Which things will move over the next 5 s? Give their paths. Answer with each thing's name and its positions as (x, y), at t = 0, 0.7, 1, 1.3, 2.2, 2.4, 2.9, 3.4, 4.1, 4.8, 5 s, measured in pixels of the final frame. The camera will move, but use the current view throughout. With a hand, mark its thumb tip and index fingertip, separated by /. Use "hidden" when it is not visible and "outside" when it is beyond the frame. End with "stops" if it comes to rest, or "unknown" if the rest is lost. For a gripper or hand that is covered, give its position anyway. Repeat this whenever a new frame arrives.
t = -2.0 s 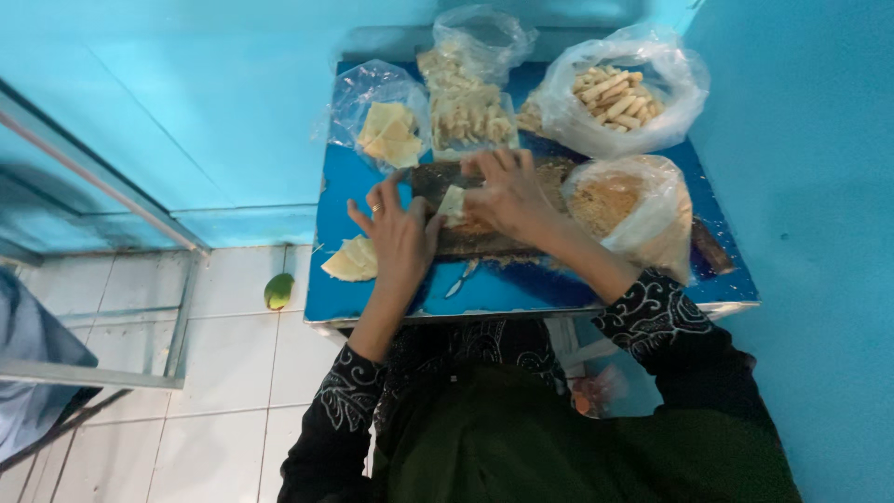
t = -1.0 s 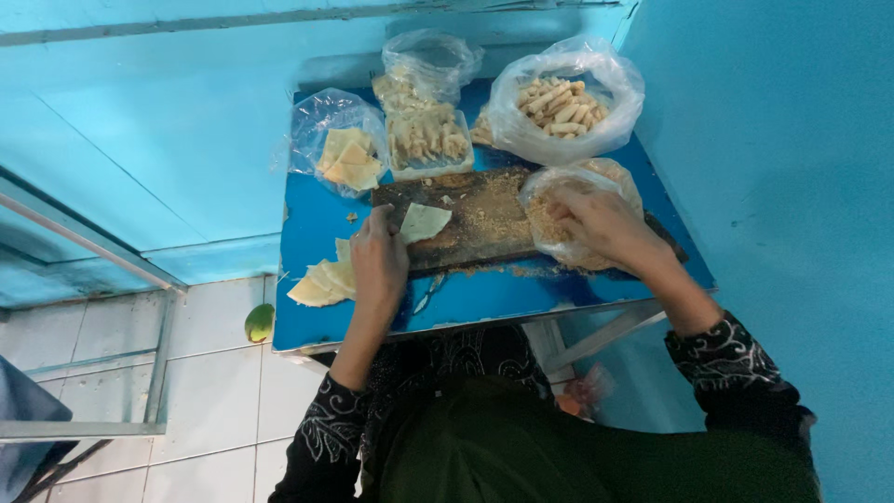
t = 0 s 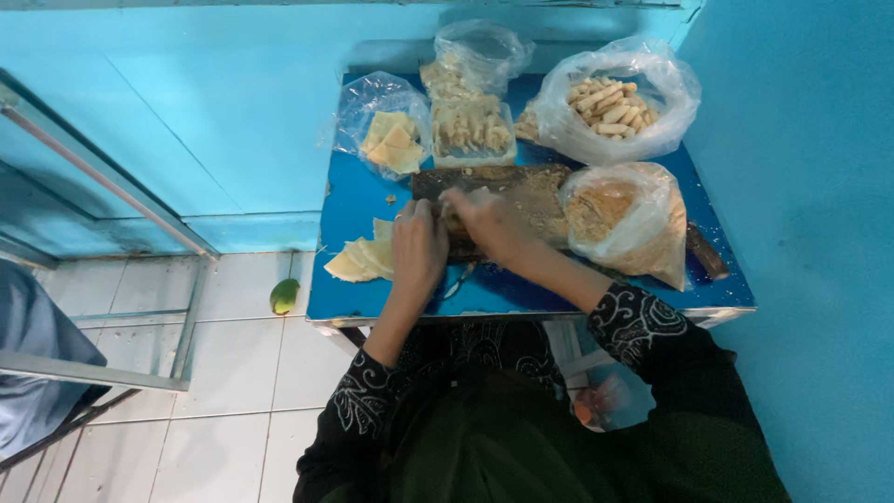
pale pastry wrapper: (447, 210) (466, 204) (466, 203) (467, 205) (459, 203) (459, 201) (461, 207) stops
left hand: (440, 217)/(433, 214) (452, 204)/(450, 189) (455, 209)/(452, 192) (453, 211)/(450, 199) (454, 224)/(455, 218) (454, 211)/(451, 208) (457, 214)/(450, 206) (450, 216)/(450, 211) (452, 221)/(448, 215) (449, 214)/(450, 212) (445, 218)/(446, 213)
right hand: (458, 215)/(446, 194) (480, 194)/(489, 188) (481, 200)/(485, 180) (491, 200)/(480, 180) (469, 207)/(469, 200) (477, 223)/(475, 208) (463, 223)/(475, 213) (472, 219)/(475, 214) (461, 216)/(470, 209) (466, 217)/(472, 209) (462, 210)/(467, 205)

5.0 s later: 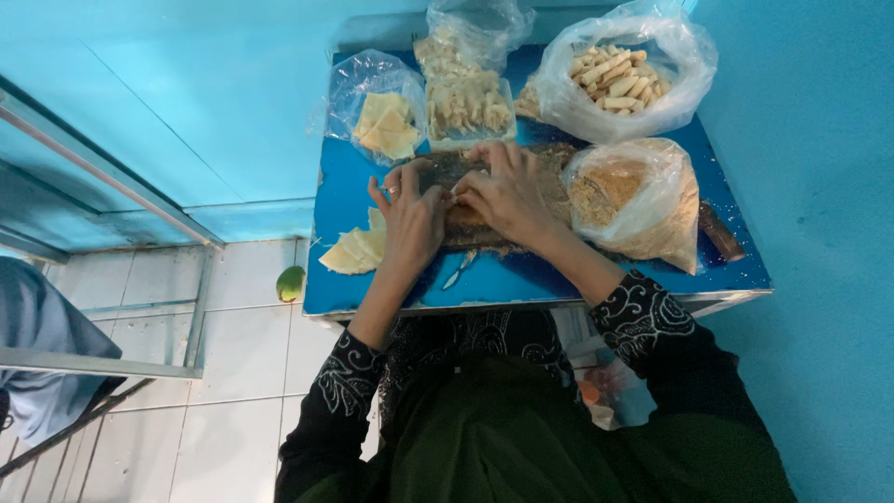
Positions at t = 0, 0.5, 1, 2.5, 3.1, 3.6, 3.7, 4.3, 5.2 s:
pale pastry wrapper: (454, 196) (454, 196) (454, 196) (469, 183) (475, 197) (458, 199) (463, 201) (476, 190) (468, 184)
knife with brown wooden handle: (717, 228) (717, 228) (717, 228) (717, 228) (717, 228) (717, 228) (715, 213) (764, 154) (517, 213)
left hand: (442, 205)/(443, 200) (444, 199)/(439, 184) (426, 187)/(426, 175) (461, 197)/(458, 193) (464, 205)/(471, 202) (454, 202)/(450, 195) (458, 204)/(452, 199) (475, 193)/(467, 195) (468, 194)/(468, 188)
right hand: (460, 197)/(465, 191) (467, 198)/(466, 191) (466, 198)/(475, 189) (667, 196)/(669, 172) (481, 191)/(474, 146) (734, 187)/(748, 145) (731, 219)/(741, 169) (773, 205)/(787, 175) (547, 234)/(541, 206)

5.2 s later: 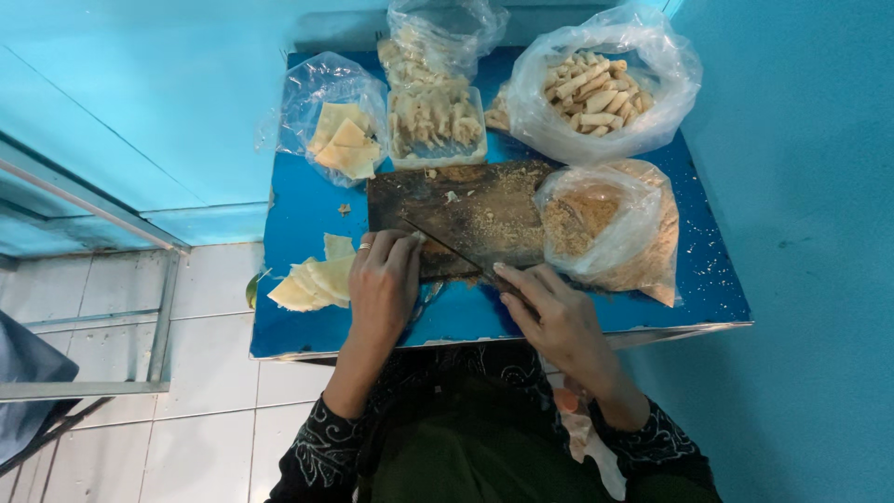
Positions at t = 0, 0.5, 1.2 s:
right hand: (506, 298)/(499, 266) (507, 306)/(501, 270) (485, 317)/(479, 276)

